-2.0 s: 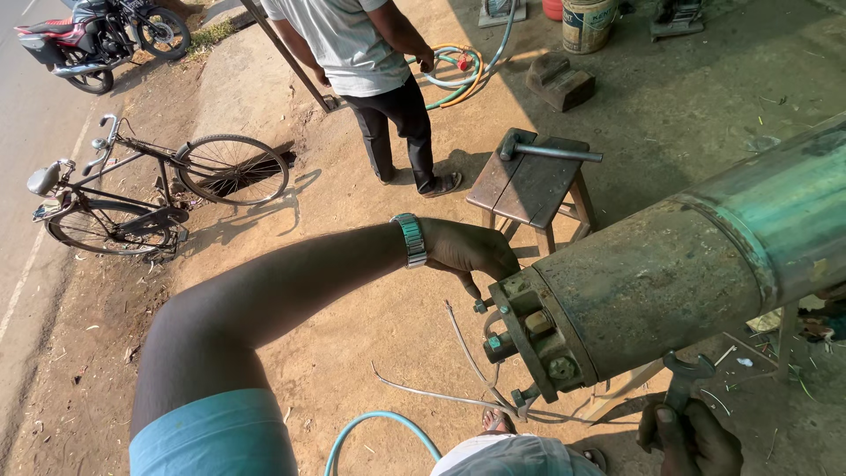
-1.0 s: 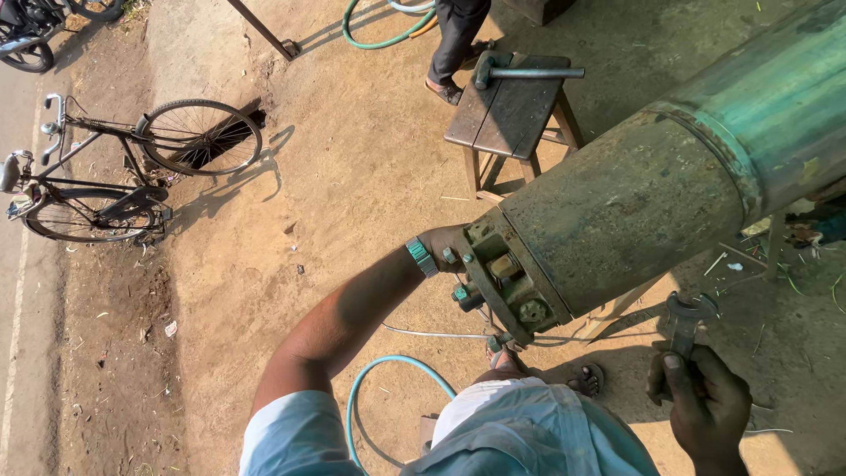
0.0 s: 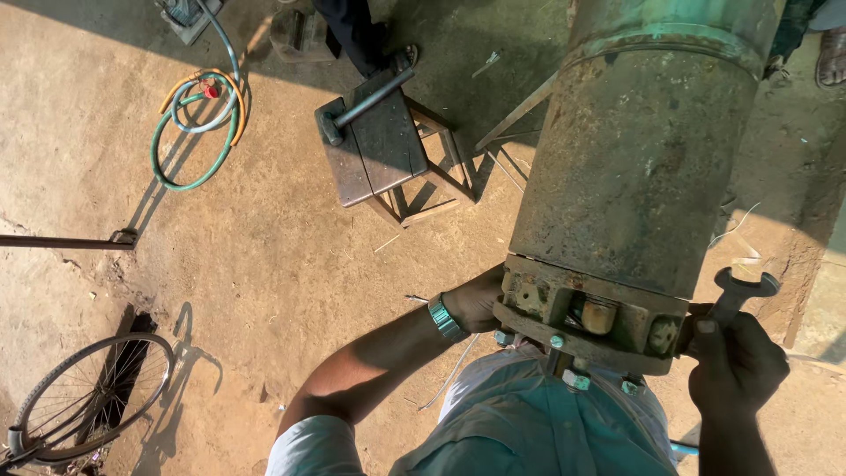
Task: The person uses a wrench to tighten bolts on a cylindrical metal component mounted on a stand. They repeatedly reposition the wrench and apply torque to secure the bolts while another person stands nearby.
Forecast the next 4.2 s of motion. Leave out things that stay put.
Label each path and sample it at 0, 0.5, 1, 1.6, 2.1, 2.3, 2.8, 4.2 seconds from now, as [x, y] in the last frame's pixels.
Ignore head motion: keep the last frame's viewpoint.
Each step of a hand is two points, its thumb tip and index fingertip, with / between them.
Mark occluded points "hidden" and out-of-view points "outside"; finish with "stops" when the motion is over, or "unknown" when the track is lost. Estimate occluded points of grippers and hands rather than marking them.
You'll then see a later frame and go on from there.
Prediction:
steel double open-ended wrench: [714, 321] outside outside outside outside outside outside outside
left hand: [526, 286]/[554, 276] [598, 409]/[561, 309] outside/[812, 375] outside/[817, 350] outside/[795, 347] outside/[796, 353] outside/[789, 345] outside
right hand: [714, 317]/[704, 318] outside outside outside outside outside outside outside

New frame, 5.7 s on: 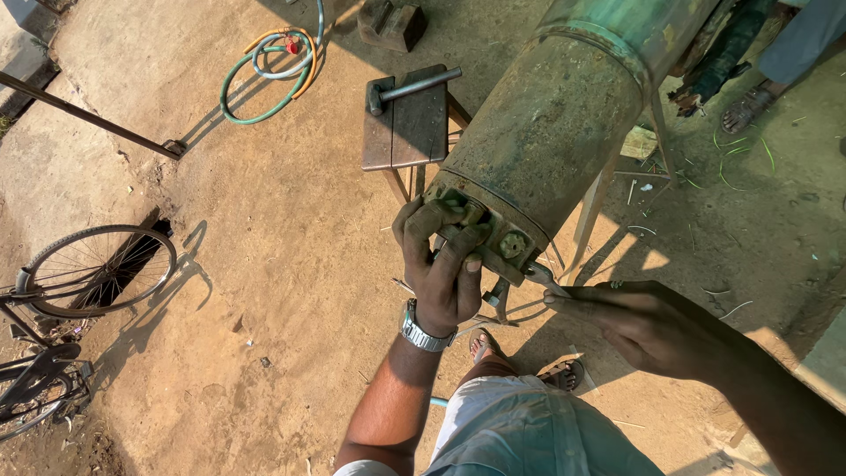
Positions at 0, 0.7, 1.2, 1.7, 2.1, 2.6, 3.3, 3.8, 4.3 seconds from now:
steel double open-ended wrench: [601, 315] [577, 312] [609, 335] [572, 324] [629, 341] [616, 333] [630, 339] [607, 327] [591, 336]
left hand: [479, 254]/[480, 227] [475, 252]/[474, 226] [475, 255]/[475, 231] [470, 256]/[469, 232] [464, 260]/[466, 235] [467, 255]/[466, 234] [470, 256]/[472, 236] [464, 258]/[464, 237] [465, 257]/[463, 234]
right hand: [594, 331]/[553, 299] [555, 313]/[549, 272] [605, 361]/[578, 289] [555, 313]/[555, 286] [605, 343]/[582, 298] [607, 339]/[576, 291] [606, 339]/[588, 295] [601, 328]/[582, 297] [572, 330]/[574, 315]

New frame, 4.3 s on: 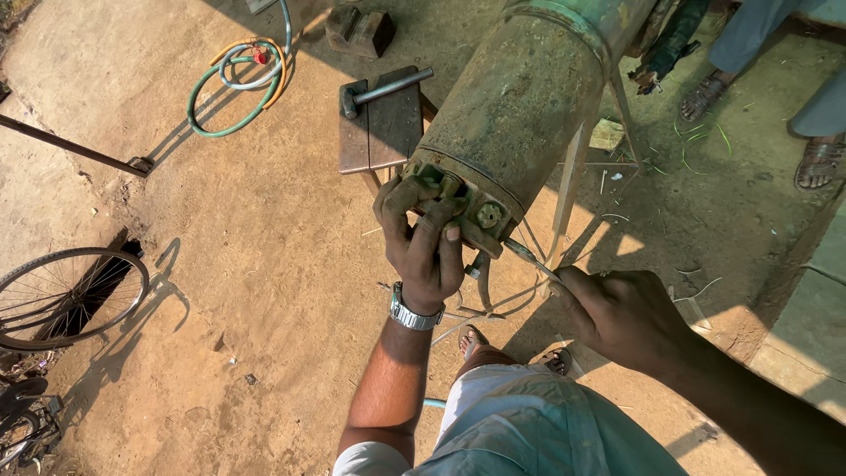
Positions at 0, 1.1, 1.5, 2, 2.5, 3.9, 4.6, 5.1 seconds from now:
steel double open-ended wrench: [582, 299] [519, 298] [607, 284] [589, 271] [552, 268] [590, 276] [598, 295] [547, 268]
left hand: [455, 222]/[452, 200] [418, 229]/[425, 202] [436, 217]/[436, 194] [449, 216]/[446, 194] [449, 211]/[446, 189] [448, 220]/[448, 197] [451, 226]/[449, 203] [447, 214]/[445, 189]
right hand: [563, 295]/[563, 280] [490, 289]/[494, 279] [578, 279]/[570, 244] [572, 262]/[570, 252] [525, 253]/[533, 251] [573, 274]/[585, 278] [562, 283]/[568, 274] [522, 256]/[526, 247]

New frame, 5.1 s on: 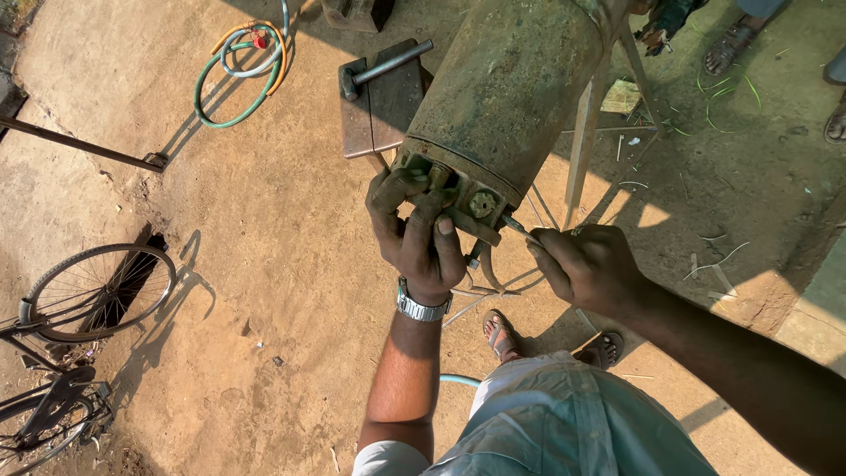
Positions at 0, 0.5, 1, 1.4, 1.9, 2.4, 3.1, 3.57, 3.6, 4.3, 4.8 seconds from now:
steel double open-ended wrench: [558, 260] [607, 281] [588, 280] [556, 263] [601, 278] [564, 274] [604, 291] [594, 275] [595, 276] [564, 251] [620, 287]
left hand: [446, 217]/[443, 189] [448, 223]/[444, 197] [440, 218]/[438, 192] [441, 221]/[441, 195] [440, 221]/[440, 196] [437, 215]/[434, 190] [440, 218]/[437, 194] [440, 219]/[440, 192] [441, 219]/[440, 192] [456, 203]/[451, 180] [450, 205]/[448, 180]
right hand: [531, 249]/[535, 239] [562, 273]/[571, 261] [553, 271]/[559, 258] [531, 252]/[537, 246] [586, 266]/[593, 260] [525, 256]/[533, 248] [561, 282]/[562, 266] [575, 271]/[577, 262] [575, 270]/[576, 260] [537, 240]/[548, 235] [590, 284]/[580, 256]

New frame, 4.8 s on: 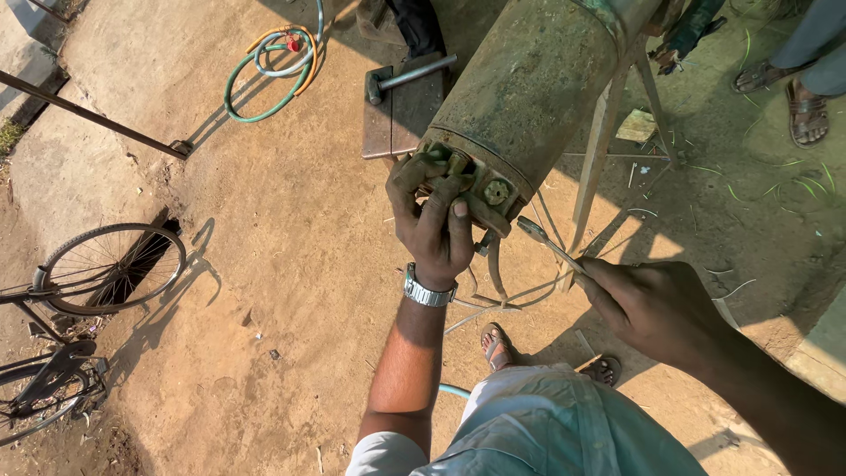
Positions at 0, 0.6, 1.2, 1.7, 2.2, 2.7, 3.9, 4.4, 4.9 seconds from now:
steel double open-ended wrench: [612, 294] [622, 270] [613, 273] [603, 284] [615, 301] [720, 296] hidden [482, 329] [449, 230]
left hand: [458, 199]/[458, 176] [452, 202]/[450, 181] [451, 199]/[452, 178] [456, 201]/[454, 176] [467, 192]/[453, 164] [480, 155]/[468, 145] [452, 206]/[479, 179] [516, 208]/[570, 166] [490, 178]/[545, 139]
right hand: [583, 288]/[576, 261] [616, 268]/[616, 262] [608, 270]/[590, 244] [600, 290]/[576, 249] [592, 298]/[581, 263] [732, 298]/[691, 263] [649, 368]/[644, 362] [480, 314]/[485, 307] [460, 215]/[473, 214]

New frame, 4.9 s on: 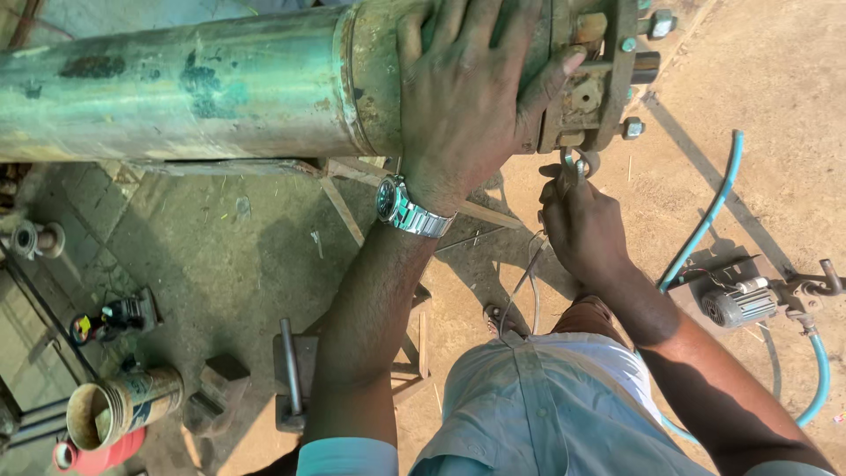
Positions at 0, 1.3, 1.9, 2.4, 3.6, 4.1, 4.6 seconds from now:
steel double open-ended wrench: [572, 212] [560, 258] [564, 272] [560, 218] [545, 211] [565, 229] [574, 254]
left hand: [570, 68]/outside [544, 63]/outside [545, 55]/outside [545, 53]/outside [543, 50]/outside stops
right hand: [549, 197]/[550, 178] [551, 297]/[554, 255] [551, 274]/[552, 232] [532, 192]/[546, 154] [526, 194]/[534, 153] [541, 219]/[536, 184] [562, 243]/[548, 228]

